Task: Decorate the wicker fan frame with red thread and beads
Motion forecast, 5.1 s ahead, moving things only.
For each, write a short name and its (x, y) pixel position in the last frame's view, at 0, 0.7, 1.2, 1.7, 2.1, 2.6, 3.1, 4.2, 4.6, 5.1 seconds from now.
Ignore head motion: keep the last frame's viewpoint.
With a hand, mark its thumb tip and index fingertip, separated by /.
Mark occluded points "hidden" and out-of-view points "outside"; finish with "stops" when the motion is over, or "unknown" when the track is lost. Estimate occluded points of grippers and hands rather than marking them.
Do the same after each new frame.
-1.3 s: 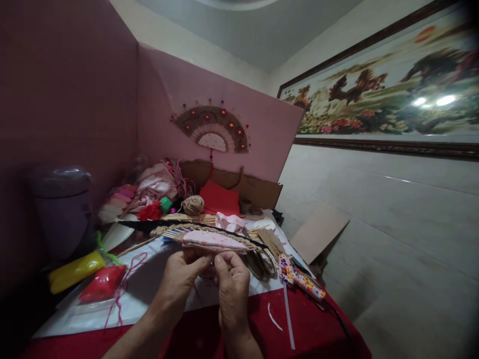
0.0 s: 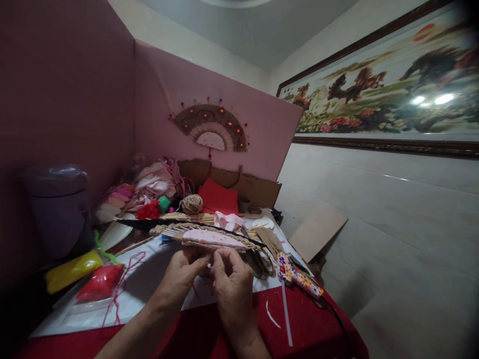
red thread with bead: (210, 265) (212, 264) (213, 255) (216, 249) (213, 252) (214, 252) (214, 255) (212, 266) stops
left hand: (219, 255)/(219, 246) (218, 255)/(218, 246) (211, 257)/(217, 247) (210, 254)/(215, 246) (216, 253)/(219, 243) (219, 255)/(218, 243) (215, 254)/(218, 248) (210, 249)/(217, 245) (209, 246)/(215, 247) (208, 244)/(216, 245)
right hand: (217, 253)/(211, 261) (220, 252)/(215, 258) (222, 247)/(216, 251) (226, 250)/(217, 252) (221, 247)/(217, 249) (224, 244)/(219, 251) (225, 244)/(217, 247) (220, 247)/(217, 253) (224, 260)/(218, 255) (223, 262)/(216, 255)

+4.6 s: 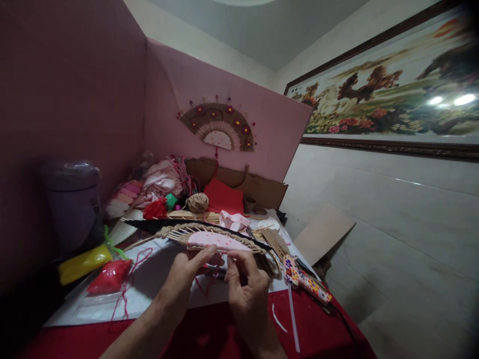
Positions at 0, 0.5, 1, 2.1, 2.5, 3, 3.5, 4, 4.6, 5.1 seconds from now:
floral hot glue gun: (302, 277) (302, 277) (302, 277) (302, 277) (302, 277) (302, 277) (302, 277) (299, 274) (302, 264) (282, 262)
right hand: (232, 260)/(226, 255) (231, 262)/(223, 254) (227, 260)/(221, 252) (225, 257)/(223, 255) (226, 254)/(223, 253) (232, 257)/(228, 254) (295, 232)/(293, 234) (306, 289)/(302, 274) (309, 272)/(307, 266) unknown

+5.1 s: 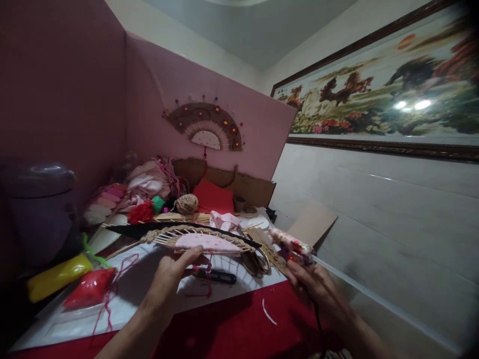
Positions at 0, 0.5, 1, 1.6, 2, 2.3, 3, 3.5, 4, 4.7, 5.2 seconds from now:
floral hot glue gun: (271, 258) (239, 257) (232, 255) (232, 256) (237, 256) (237, 256) (243, 258) (242, 258) (242, 257) (250, 258) (252, 259)

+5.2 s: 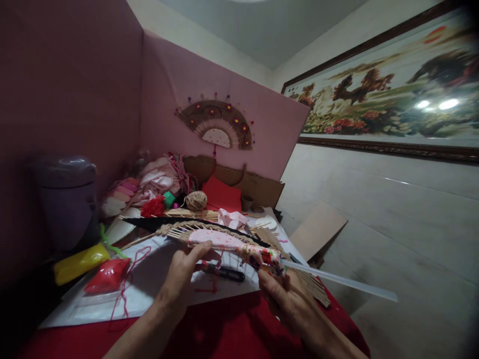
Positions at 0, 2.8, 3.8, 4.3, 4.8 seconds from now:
floral hot glue gun: (263, 257) (236, 256) (245, 256) (252, 254) (245, 256)
red thread with bead: (219, 263) (216, 273) (218, 268) stops
right hand: (260, 270)/(277, 298) (228, 269)/(228, 286) (237, 268)/(244, 294) (245, 267)/(253, 303) (241, 269)/(250, 297)

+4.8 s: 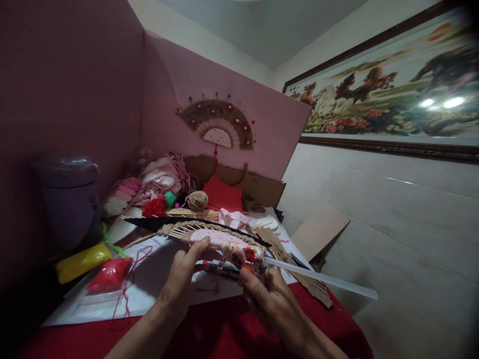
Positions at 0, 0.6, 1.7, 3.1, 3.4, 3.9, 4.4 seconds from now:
floral hot glue gun: (246, 255) (248, 255) hidden (300, 271) stops
red thread with bead: (220, 267) (220, 267) (220, 261) (220, 261) (223, 255) (222, 255) (219, 256)
left hand: (207, 237)/(216, 245) (207, 236)/(216, 244) (208, 234)/(213, 243) (207, 229)/(216, 240) (209, 264)/(198, 285) (210, 245)/(217, 241) (205, 246)/(207, 238)

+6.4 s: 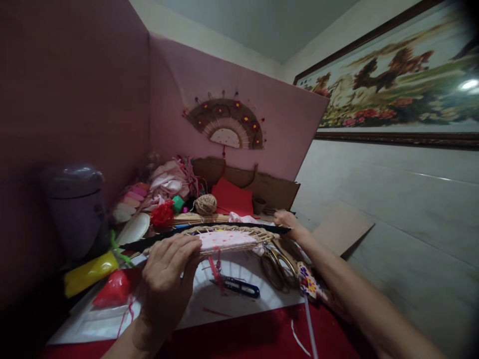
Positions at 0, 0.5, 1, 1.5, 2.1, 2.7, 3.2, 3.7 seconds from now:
thin wooden stick: hidden (292, 224) (251, 245) (249, 245) (256, 243) (253, 243) (255, 241) (261, 240)
right hand: (278, 218)/(278, 212) (288, 221)/(288, 223) (242, 245)/(253, 246) (244, 243)/(253, 246) (255, 241)/(261, 243) (251, 237)/(259, 243) (251, 235)/(259, 238) (260, 233)/(268, 237)

